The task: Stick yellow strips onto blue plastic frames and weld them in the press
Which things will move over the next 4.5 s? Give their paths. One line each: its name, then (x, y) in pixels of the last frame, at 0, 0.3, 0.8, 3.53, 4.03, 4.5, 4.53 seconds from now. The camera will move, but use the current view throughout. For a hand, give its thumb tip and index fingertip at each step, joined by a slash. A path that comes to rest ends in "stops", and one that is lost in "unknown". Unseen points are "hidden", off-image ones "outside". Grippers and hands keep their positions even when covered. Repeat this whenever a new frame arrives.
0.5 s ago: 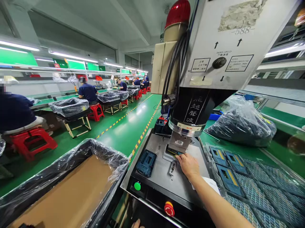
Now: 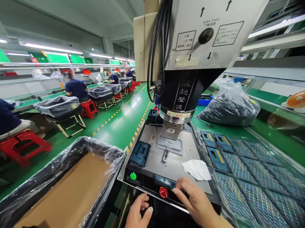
blue plastic frame: (165, 182) (167, 222) (162, 225) (245, 169) (236, 161) stops
left hand: (150, 209)/(147, 196) (161, 218)/(158, 212) unknown
right hand: (174, 188)/(177, 193) (170, 210)/(178, 225) (169, 217)/(166, 216) (249, 179)/(270, 180) (233, 168)/(244, 169) (243, 177)/(239, 174) (243, 178)/(239, 173)

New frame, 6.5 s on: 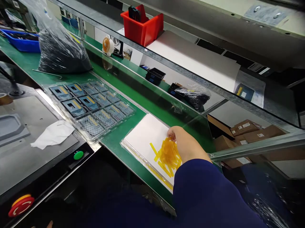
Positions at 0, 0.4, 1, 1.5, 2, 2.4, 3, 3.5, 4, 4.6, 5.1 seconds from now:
blue plastic frame: outside outside outside outside outside outside outside (46, 227) outside (48, 227) (50, 224)
yellow strip: hidden (166, 133) (96, 171) (90, 187) (80, 194) (57, 193) (53, 188) (43, 201) (45, 207) (41, 207) outside
right hand: (169, 136)/(170, 136) (163, 130)/(164, 130) (92, 166)/(86, 169) (82, 190)/(79, 191) (71, 192)/(69, 191) (56, 180)/(59, 179) (58, 171)/(58, 174) (57, 182)/(55, 183) (58, 191)/(54, 189) (54, 191)/(55, 189) outside

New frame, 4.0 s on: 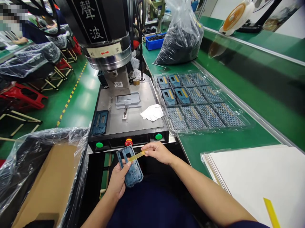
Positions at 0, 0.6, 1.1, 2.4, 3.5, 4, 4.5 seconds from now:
blue plastic frame: (130, 167) (131, 168) (133, 167) (127, 162) (127, 98) stops
yellow strip: (136, 156) (135, 155) (129, 158) (120, 163) (122, 101) (123, 100) (119, 101)
left hand: (131, 162)/(130, 159) (132, 162)/(131, 159) (134, 168)/(133, 156) (126, 166)/(125, 157) (112, 166)/(118, 159) unknown
right hand: (144, 154)/(142, 150) (143, 152)/(143, 151) (136, 172)/(130, 169) (136, 175)/(131, 155) (133, 100)/(130, 94) (129, 98)/(128, 96) (127, 107)/(129, 102)

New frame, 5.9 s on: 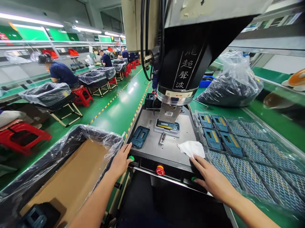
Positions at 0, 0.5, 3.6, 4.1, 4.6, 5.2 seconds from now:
blue plastic frame: (168, 125) (168, 125) hidden hidden (154, 194) (158, 200)
yellow strip: (165, 127) (165, 127) hidden hidden hidden (159, 195)

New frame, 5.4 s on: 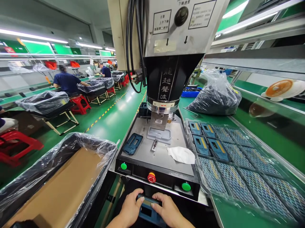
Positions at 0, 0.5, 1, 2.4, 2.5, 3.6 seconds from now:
left hand: (141, 197)/(142, 191) (144, 197)/(140, 185) (141, 193)/(142, 188) (143, 195)/(143, 192) (146, 200)/(142, 190) (137, 184)/(141, 190)
right hand: (153, 204)/(151, 199) (153, 199)/(149, 197) (151, 196)/(148, 199) (153, 201)/(150, 199) (153, 202)/(148, 201) outside/(153, 193)

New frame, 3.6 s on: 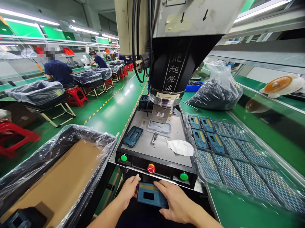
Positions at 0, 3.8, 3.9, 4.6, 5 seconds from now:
blue plastic frame: (152, 195) (237, 149) stops
yellow strip: (148, 187) (240, 147) stops
yellow strip: hidden outside (264, 222) (165, 194) (167, 191)
right hand: (165, 215)/(154, 183) outside/(295, 225) (262, 214)/(254, 202) (171, 188)/(171, 187) (173, 188)/(173, 186)

